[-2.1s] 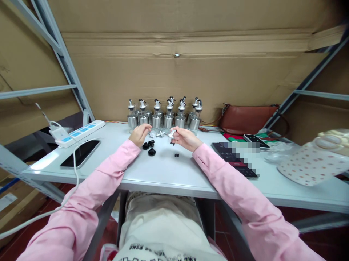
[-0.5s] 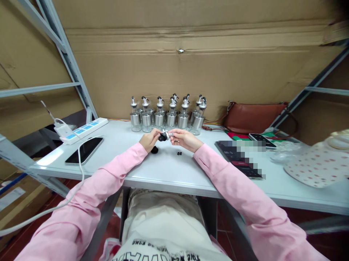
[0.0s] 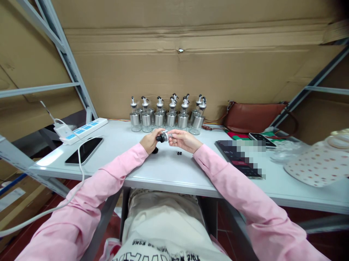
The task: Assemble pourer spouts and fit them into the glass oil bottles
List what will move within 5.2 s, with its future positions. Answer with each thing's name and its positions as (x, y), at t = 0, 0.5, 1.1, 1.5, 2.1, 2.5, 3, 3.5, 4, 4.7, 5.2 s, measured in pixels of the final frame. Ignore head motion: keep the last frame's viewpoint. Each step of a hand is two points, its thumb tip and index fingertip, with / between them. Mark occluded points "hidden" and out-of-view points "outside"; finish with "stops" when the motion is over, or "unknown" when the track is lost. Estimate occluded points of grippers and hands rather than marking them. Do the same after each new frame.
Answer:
left hand: (158, 138)/(164, 131) (159, 137)/(161, 136) (158, 137)/(160, 136) (159, 138)/(162, 135) (161, 140)/(162, 137) stops

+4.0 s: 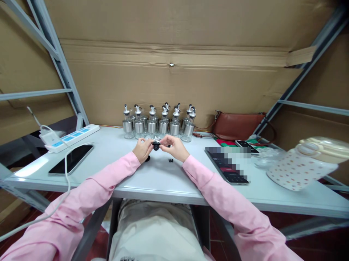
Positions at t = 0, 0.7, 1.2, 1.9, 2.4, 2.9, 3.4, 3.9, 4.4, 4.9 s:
left hand: (152, 146)/(155, 144) (151, 145)/(152, 146) (154, 150)/(155, 146) (153, 153)/(153, 151) (154, 153)/(152, 153) (155, 150)/(156, 147) (157, 151)/(154, 147) (155, 152)/(156, 145) (152, 150)/(157, 144) (154, 152)/(158, 146)

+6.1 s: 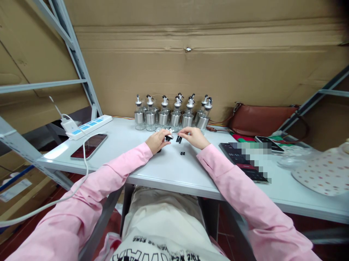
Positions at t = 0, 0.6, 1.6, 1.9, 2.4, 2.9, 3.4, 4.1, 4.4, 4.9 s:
round black spout collar: (167, 138) (166, 139) (166, 140) (165, 139) (163, 142) stops
left hand: (170, 142)/(171, 136) (169, 142)/(167, 137) (168, 144)/(168, 137) (168, 144)/(169, 130) (164, 144)/(171, 129) (162, 144)/(170, 130) (163, 144)/(168, 126) (162, 144)/(170, 131) stops
right hand: (179, 135)/(178, 136) (183, 143)/(187, 140) (176, 135)/(180, 133) (174, 137)/(177, 133) (171, 139)/(174, 134) (170, 139)/(173, 134) (171, 137)/(174, 134) (169, 139)/(173, 136) (172, 137)/(169, 138) (172, 138)/(169, 140)

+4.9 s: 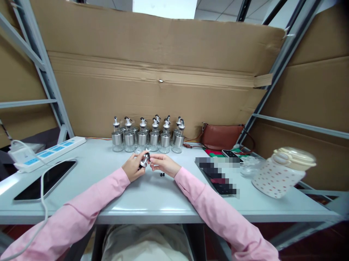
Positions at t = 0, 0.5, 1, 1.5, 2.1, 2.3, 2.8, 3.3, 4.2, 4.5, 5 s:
silver pourer spout: (145, 161) (145, 161) (145, 163) (144, 162) (145, 161) (146, 161) (164, 148) (172, 145) (170, 148) (172, 146) (172, 149)
round black spout collar: (142, 164) (142, 164) (143, 166) (142, 165) (144, 165) (144, 165) (164, 152) (172, 148) (170, 151) (171, 149) (171, 153)
small black spout lever: (148, 156) (148, 156) (148, 157) (148, 156) (149, 155) (149, 155) (165, 143) (173, 139) (172, 141) (173, 141) (173, 146)
glass oil bottle with steel sleeve: hidden hidden hidden hidden hidden hidden hidden hidden hidden (103, 116) (129, 116)
left hand: (142, 166)/(149, 153) (142, 167)/(148, 153) (141, 168)/(150, 155) (141, 168)/(149, 154) (142, 167)/(149, 151) (144, 167)/(149, 150) (137, 121)/(137, 113) (108, 107)/(106, 102) (107, 110)/(120, 122) (102, 102)/(100, 102) (132, 98)/(128, 84)
right hand: (150, 160)/(148, 162) (150, 161)/(147, 162) (149, 163)/(146, 161) (149, 164)/(145, 161) (148, 162)/(146, 159) (149, 160)/(146, 158) (165, 142)/(163, 142) (173, 140)/(173, 137) (171, 141)/(171, 139) (173, 142)/(173, 139) (171, 141)/(171, 144)

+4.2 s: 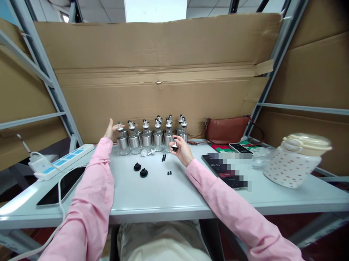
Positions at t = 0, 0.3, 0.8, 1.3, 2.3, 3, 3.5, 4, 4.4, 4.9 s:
silver pourer spout: (174, 146) (176, 144) (176, 147) (177, 148) (162, 137) (156, 143) (156, 146) (157, 148) (159, 150) (120, 120)
round black spout collar: (174, 149) (176, 147) (176, 151) (177, 152) (160, 140) (157, 145) (157, 148) (157, 151) (159, 153) (121, 125)
small black spout lever: (175, 139) (176, 139) (177, 144) (177, 144) (166, 133) (157, 136) (156, 139) (143, 130) (132, 122) (118, 113)
glass oil bottle with steel sleeve: hidden (108, 122) (131, 119) (154, 156) (156, 163) (156, 164) (156, 167) (158, 169) (159, 172) (125, 142)
left hand: (110, 116)/(124, 126) (105, 109)/(103, 109) (132, 102)/(127, 89) (159, 149)/(163, 141) (158, 141)/(158, 144) (155, 148)/(162, 145) (155, 149)/(157, 149) unknown
right hand: (175, 139)/(174, 137) (176, 140)/(177, 137) (175, 139)/(175, 142) (174, 139)/(174, 143) (160, 123)/(159, 118) (140, 123)/(137, 127) (132, 130)/(135, 136) (134, 129)/(136, 138) (136, 133)/(137, 141) (174, 111)/(164, 119)

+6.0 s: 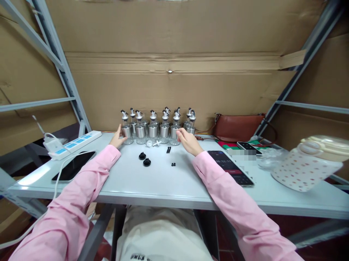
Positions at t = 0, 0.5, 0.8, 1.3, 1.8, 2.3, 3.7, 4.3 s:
silver pourer spout: (149, 144) (149, 144) (149, 144) (149, 144) (149, 144) (147, 145) (168, 172) (168, 174)
left hand: (128, 137)/(122, 126) (129, 141)/(126, 135) (130, 139)/(128, 137) (151, 148)/(149, 149) (151, 145)/(151, 144) (151, 145)/(152, 143) (157, 153)/(159, 154) (157, 153)/(159, 154)
right hand: (177, 132)/(176, 134) (175, 135)/(175, 139) (172, 139)/(173, 143) (171, 143)/(171, 144) (171, 143)/(171, 145) (171, 144)/(170, 145) (162, 156)/(164, 156) (174, 176)/(168, 170)

